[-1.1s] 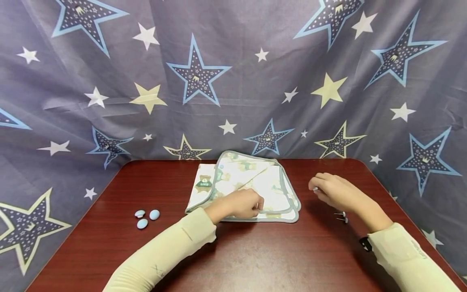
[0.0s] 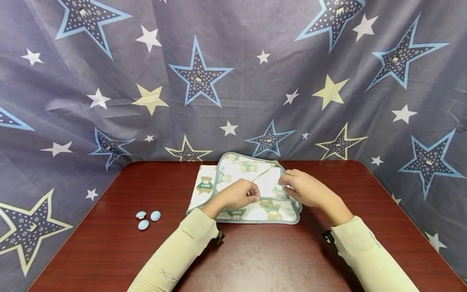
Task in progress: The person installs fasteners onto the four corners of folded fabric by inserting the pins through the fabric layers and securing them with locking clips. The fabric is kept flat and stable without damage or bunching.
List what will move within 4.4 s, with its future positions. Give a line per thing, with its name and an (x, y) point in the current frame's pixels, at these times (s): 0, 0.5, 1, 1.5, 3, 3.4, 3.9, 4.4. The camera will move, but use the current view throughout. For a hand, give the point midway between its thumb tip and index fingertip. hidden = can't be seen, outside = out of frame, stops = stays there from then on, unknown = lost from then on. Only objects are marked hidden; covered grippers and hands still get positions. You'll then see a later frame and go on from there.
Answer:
fastener pin with pale blue head: (285, 184) (272, 187) hidden hidden hidden hidden hidden hidden
left hand: (253, 199) (250, 187) (246, 176) (244, 175) (249, 178) (249, 178) (229, 184) (188, 197)
right hand: (276, 186) (265, 189) (256, 185) (252, 185) (254, 176) (254, 179) stops

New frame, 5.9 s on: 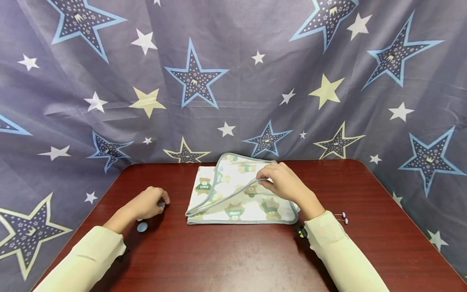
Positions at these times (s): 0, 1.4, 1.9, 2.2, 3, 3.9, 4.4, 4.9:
round light-blue locking clip: (161, 204) (220, 170) (238, 168) (245, 169) (252, 170) (251, 172) (253, 175) (256, 179)
left hand: (161, 204) (216, 171) (234, 168) (241, 168) (247, 170) (245, 172) (247, 174) (248, 184)

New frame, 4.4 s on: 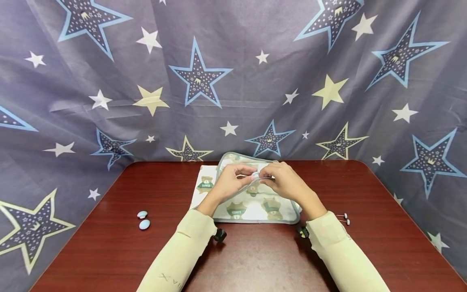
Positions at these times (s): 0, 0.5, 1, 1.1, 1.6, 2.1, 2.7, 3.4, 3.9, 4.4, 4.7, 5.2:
round light-blue locking clip: (255, 174) (258, 178) hidden hidden hidden hidden hidden (226, 167) stops
fastener pin with pale blue head: hidden hidden (260, 183) (256, 172) hidden hidden hidden hidden hidden hidden hidden hidden
fastener pin with pale blue head: (344, 216) (344, 216) (344, 216) (344, 216) (344, 216) (344, 216) (344, 216) (343, 215) (338, 208) (325, 202) (319, 200) (307, 198)
left hand: (250, 174) (250, 184) (250, 179) (244, 171) (216, 168) (216, 170) (235, 177) (258, 215) (253, 217) (259, 212) stops
right hand: (254, 180) (257, 181) (269, 181) (275, 181) (307, 193) (329, 207) (337, 219) (337, 217) (332, 209) (319, 203) (314, 201) (301, 198)

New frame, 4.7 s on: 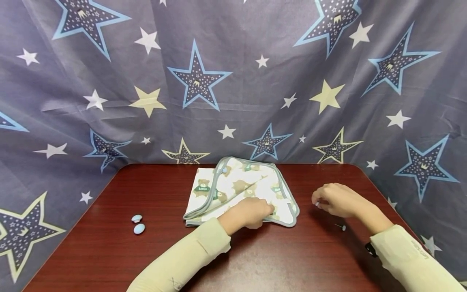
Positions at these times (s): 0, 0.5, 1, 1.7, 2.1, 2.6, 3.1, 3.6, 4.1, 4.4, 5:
fastener pin with pale blue head: (317, 204) (305, 201) (297, 199) (281, 186) hidden hidden hidden hidden hidden hidden hidden
left hand: (257, 217) (256, 214) (257, 202) (255, 187) (253, 182) (251, 178) stops
right hand: (311, 204) (299, 202) (289, 200) (275, 186) (263, 187) (259, 188) (254, 187) (255, 181) (254, 179) (257, 176) (254, 173)

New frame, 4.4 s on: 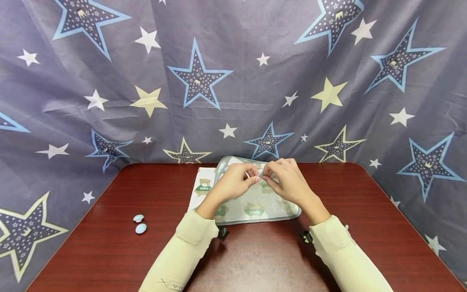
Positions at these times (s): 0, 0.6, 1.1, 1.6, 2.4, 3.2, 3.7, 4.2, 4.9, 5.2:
round light-blue locking clip: (141, 229) (141, 229) (141, 229) (141, 229) (141, 229) (141, 227) (141, 227) (145, 226) (170, 189) (185, 178)
left hand: (253, 178) (252, 177) (251, 177) (251, 178) (222, 191) (159, 215) (141, 228) (146, 225) (168, 187) (183, 178)

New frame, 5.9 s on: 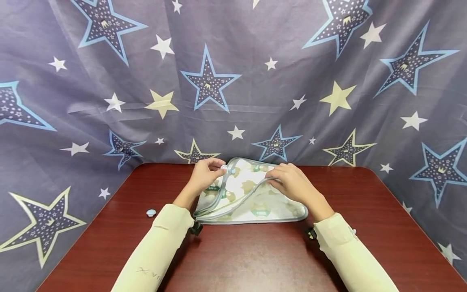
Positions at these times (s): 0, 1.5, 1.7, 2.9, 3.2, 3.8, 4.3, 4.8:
round light-blue locking clip: (224, 167) (257, 171) (258, 172) (263, 173) (263, 176) hidden hidden hidden
fastener pin with pale blue head: hidden hidden hidden hidden hidden (270, 184) (263, 173) hidden
left hand: (220, 167) (252, 171) (253, 172) (254, 173) (255, 183) (259, 183) (252, 172) (225, 163)
right hand: (261, 180) (259, 183) (259, 183) (261, 178) (262, 180) (272, 182) (300, 192) (327, 207)

